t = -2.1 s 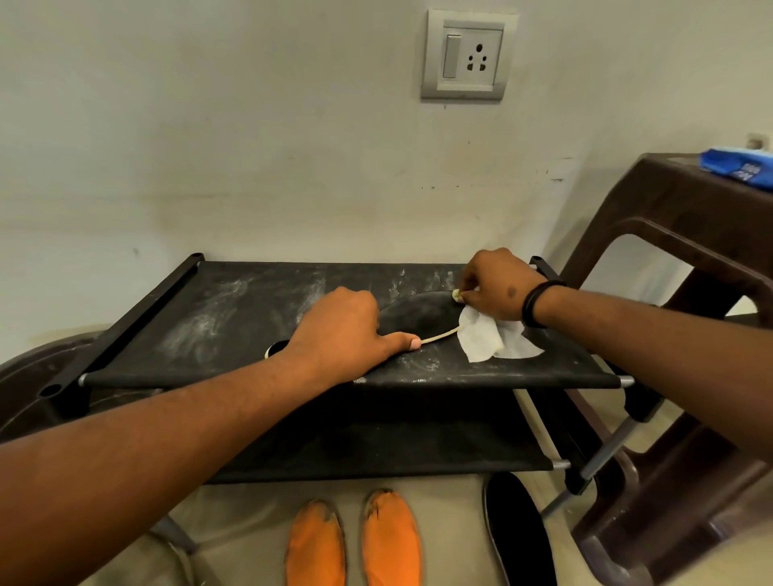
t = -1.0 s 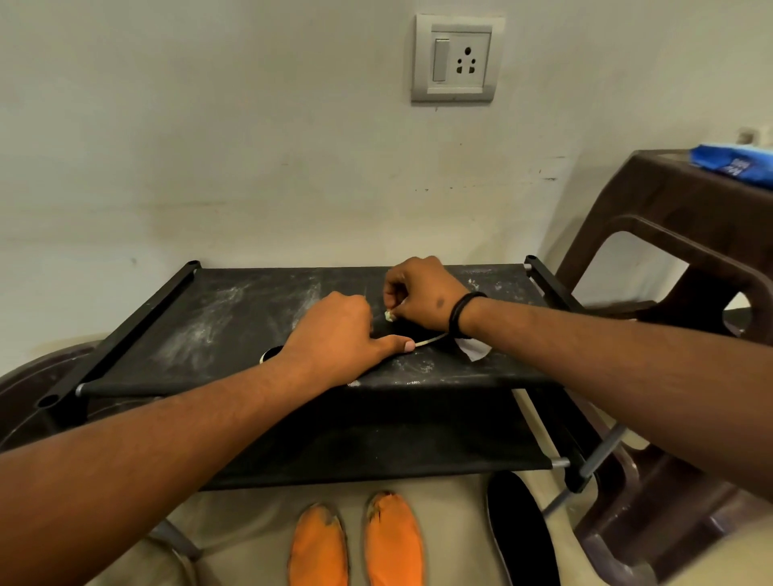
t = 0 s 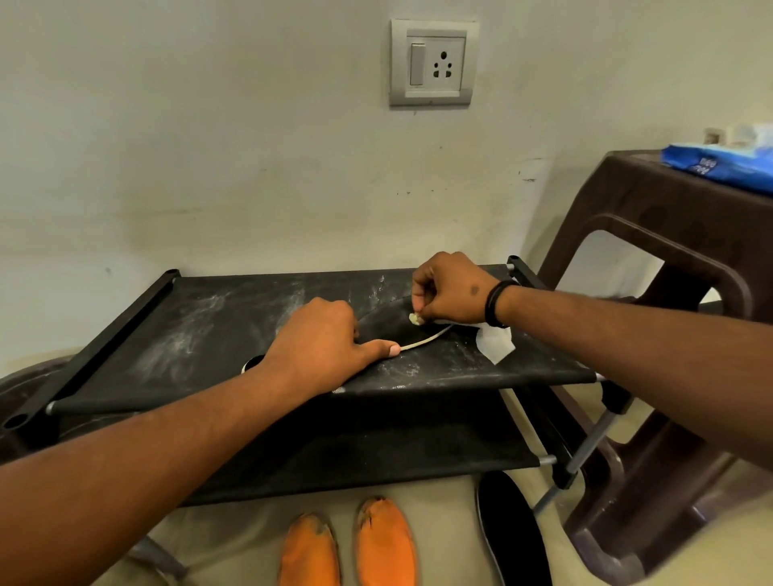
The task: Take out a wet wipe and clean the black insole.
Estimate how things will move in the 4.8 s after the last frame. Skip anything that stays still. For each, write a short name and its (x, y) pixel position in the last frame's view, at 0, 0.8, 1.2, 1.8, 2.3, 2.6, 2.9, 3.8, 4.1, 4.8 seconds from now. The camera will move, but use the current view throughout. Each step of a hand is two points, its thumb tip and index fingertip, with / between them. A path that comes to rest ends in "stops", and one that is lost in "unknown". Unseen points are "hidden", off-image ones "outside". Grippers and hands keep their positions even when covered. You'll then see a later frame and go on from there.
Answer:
black insole: (366, 327) (367, 327) (367, 327) (367, 327) (364, 332) (363, 336) (364, 329) (438, 406) (444, 512) (445, 569)
white wet wipe: (493, 341) (487, 338) (493, 345) (469, 296) (460, 299) (435, 344) (440, 314) outside outside outside
left hand: (401, 343)/(342, 357) (401, 344)/(340, 357) (401, 345)/(340, 357) (401, 343)/(342, 356) (399, 344)/(341, 355) (401, 347)/(346, 346) (376, 348)/(343, 317) (493, 541)/(471, 517) outside outside
right hand: (425, 312)/(426, 308) (417, 298)/(409, 300) (417, 302)/(408, 303) (400, 306)/(385, 305) (383, 307)/(371, 298) (365, 311)/(354, 299) (412, 279)/(406, 264) (525, 509)/(538, 524) outside outside

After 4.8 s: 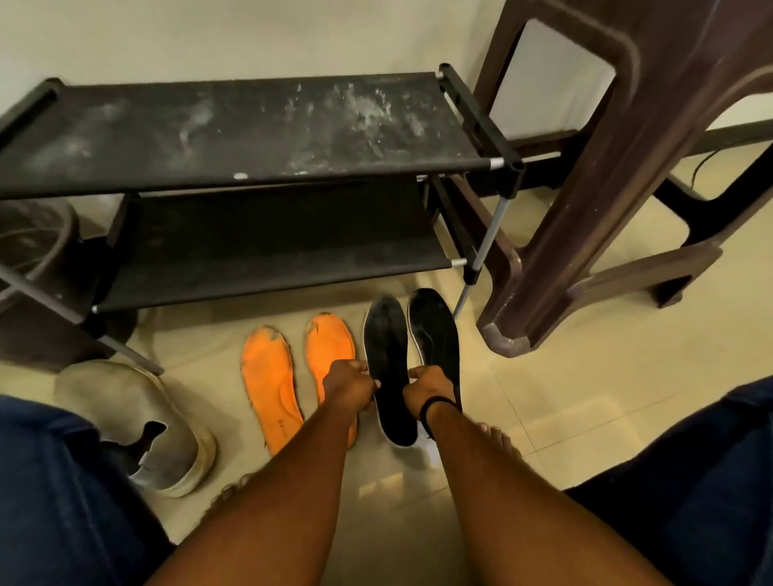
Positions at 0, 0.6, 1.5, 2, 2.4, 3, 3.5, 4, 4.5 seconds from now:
black insole: (389, 369) (387, 361) (384, 344) stops
black insole: (437, 346) (427, 334) (446, 356) (504, 329) (250, 85) (229, 103) (279, 66) (283, 77) (275, 78)
white wet wipe: (426, 443) (427, 424) (473, 427) (588, 263) outside (416, 103) (362, 122) (351, 120) (354, 135)
left hand: (375, 384)/(369, 370) (386, 374)/(371, 357) (437, 389)/(429, 373) (468, 263)/(468, 255) (332, 12)/(331, 12) (307, 101)/(301, 97) (337, 146)/(312, 143) (336, 143)/(319, 141) (334, 143)/(311, 146)
right hand: (408, 385)/(409, 375) (430, 369)/(441, 371) (449, 371)/(466, 372) (482, 228)/(502, 205) outside (379, 69)/(368, 78) (362, 107)/(352, 117) (350, 113)/(349, 119) (353, 129)/(356, 135)

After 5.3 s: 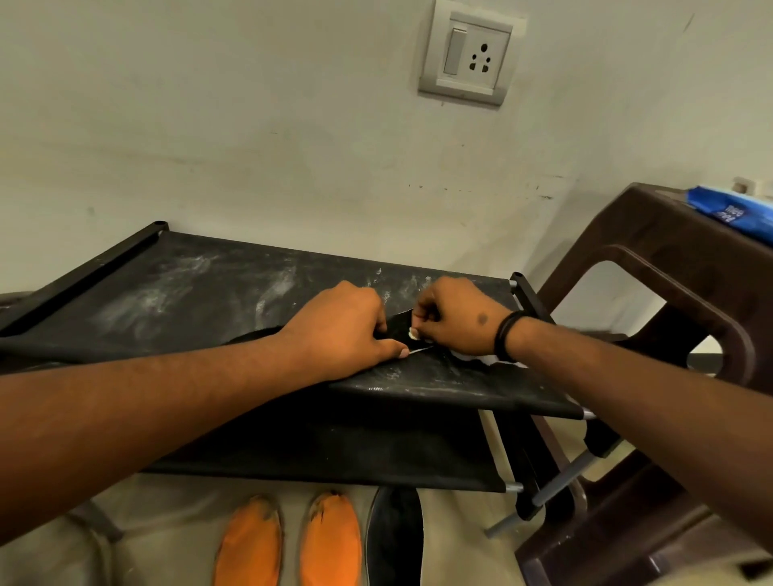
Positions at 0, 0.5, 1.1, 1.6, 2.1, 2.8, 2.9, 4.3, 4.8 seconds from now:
white wet wipe: (478, 358) (495, 357) (494, 350) (491, 359) (482, 365) (476, 360) (466, 368) (491, 364) (478, 371)
right hand: (417, 327)/(420, 335) (425, 327)/(432, 334) (435, 311)/(442, 318) (429, 307)/(435, 312) (403, 314)/(402, 321) (419, 316)/(422, 321) (410, 328)/(412, 335) (439, 322)/(441, 329) (418, 333)/(420, 340)

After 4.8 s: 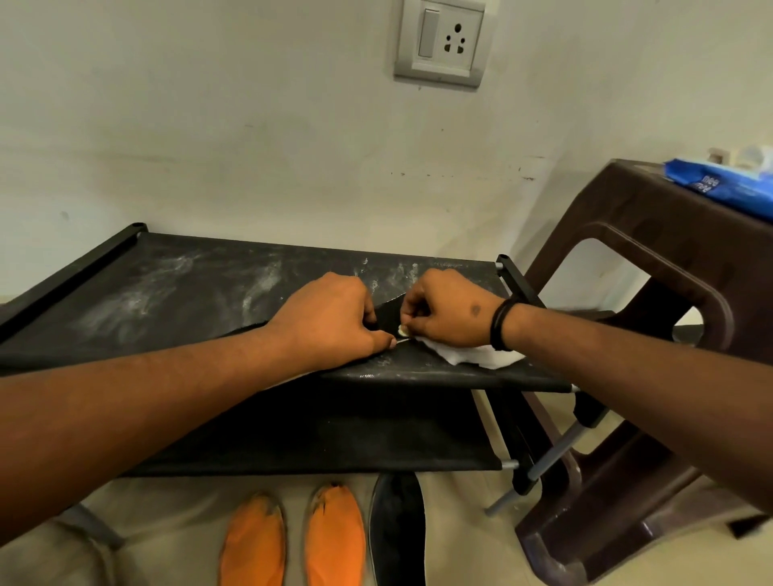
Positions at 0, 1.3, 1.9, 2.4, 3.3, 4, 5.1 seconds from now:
black insole: (383, 319) (348, 324) (348, 324) (347, 323) (348, 324) (349, 322) (380, 268)
white wet wipe: (469, 354) (460, 349) (459, 352) (469, 350) (458, 348) (464, 342) (528, 299)
left hand: (393, 338)/(367, 337) (371, 347)/(369, 320) (373, 346)/(370, 319) (373, 346)/(369, 317) (374, 346)/(370, 318) (374, 347)/(369, 317) (371, 171)/(361, 186)
right hand: (407, 320)/(409, 328) (399, 311)/(405, 320) (400, 313)/(409, 320) (405, 301)/(413, 306) (402, 298)/(405, 305) (433, 301)/(437, 311) (469, 244)/(465, 251)

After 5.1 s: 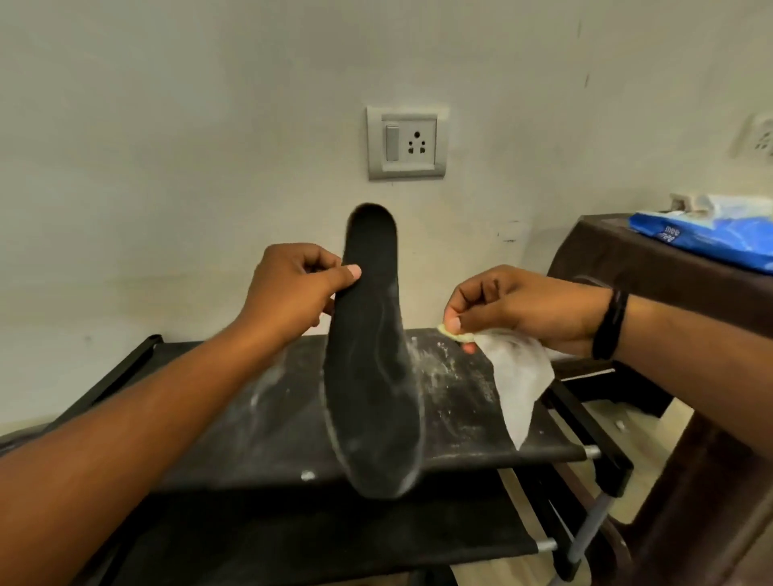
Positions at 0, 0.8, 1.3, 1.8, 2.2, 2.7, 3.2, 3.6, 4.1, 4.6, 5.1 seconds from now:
black insole: (372, 356) (398, 380) (392, 399) (397, 394) (397, 397) (380, 390) (386, 401) (384, 402) (396, 394) (384, 402) (411, 353)
white wet wipe: (516, 372) (516, 412) (490, 429) (509, 430) (421, 388) (492, 397) (477, 421) (463, 418) (478, 430) (448, 421) (453, 380)
left hand: (353, 270)/(346, 284) (343, 373)/(340, 367) (393, 430)/(372, 393) (397, 427)/(372, 397) (397, 432)/(369, 403) (395, 433)/(360, 425) (397, 432)/(358, 427) (396, 433)/(354, 429) (393, 428)/(346, 433) (394, 430)/(345, 432) (389, 428)/(351, 424)
right hand: (451, 325)/(449, 332) (455, 374)/(448, 372) (406, 387)/(405, 392) (415, 385)/(418, 393) (412, 383)/(415, 393) (381, 418)/(385, 423) (392, 373)/(396, 381) (389, 372)/(393, 378) (363, 399)/(365, 405) (372, 380)/(377, 386) (367, 417)/(366, 420)

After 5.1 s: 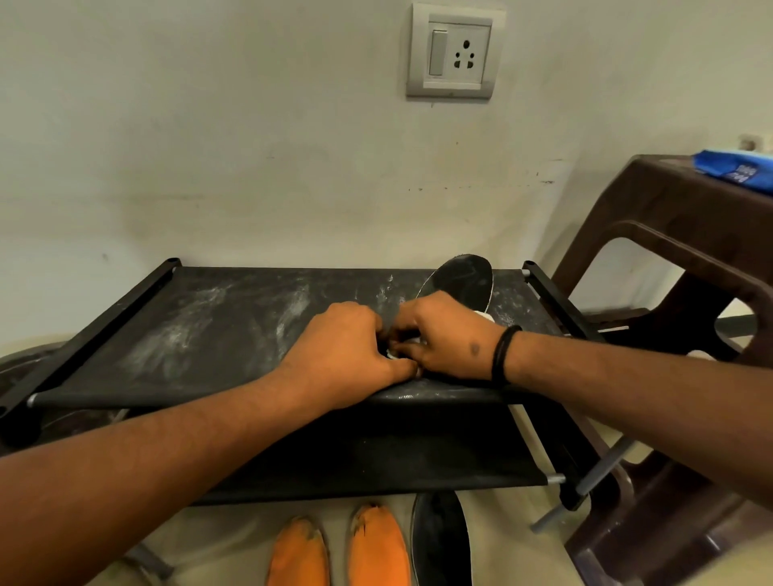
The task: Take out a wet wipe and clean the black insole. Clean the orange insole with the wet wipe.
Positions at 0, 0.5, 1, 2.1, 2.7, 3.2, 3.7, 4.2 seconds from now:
black insole: (444, 288) (416, 329) (410, 325) (414, 352) (413, 349) (401, 349) (396, 348) (400, 354)
white wet wipe: (486, 318) (483, 359) (492, 380) (484, 370) (475, 369) (492, 385) (489, 384) (484, 380)
left hand: (419, 359)/(379, 355) (425, 359)/(398, 342) (423, 359)/(395, 346) (407, 370)/(391, 318) (406, 372)/(394, 324) (405, 370)/(393, 316) (403, 371)/(399, 325) (403, 371)/(395, 324)
right hand: (395, 349)/(393, 353) (425, 324)/(426, 331) (423, 351)/(425, 359) (413, 332)/(413, 338) (402, 327)/(405, 334) (408, 342)/(410, 349) (403, 342)/(405, 349) (397, 335)/(400, 341)

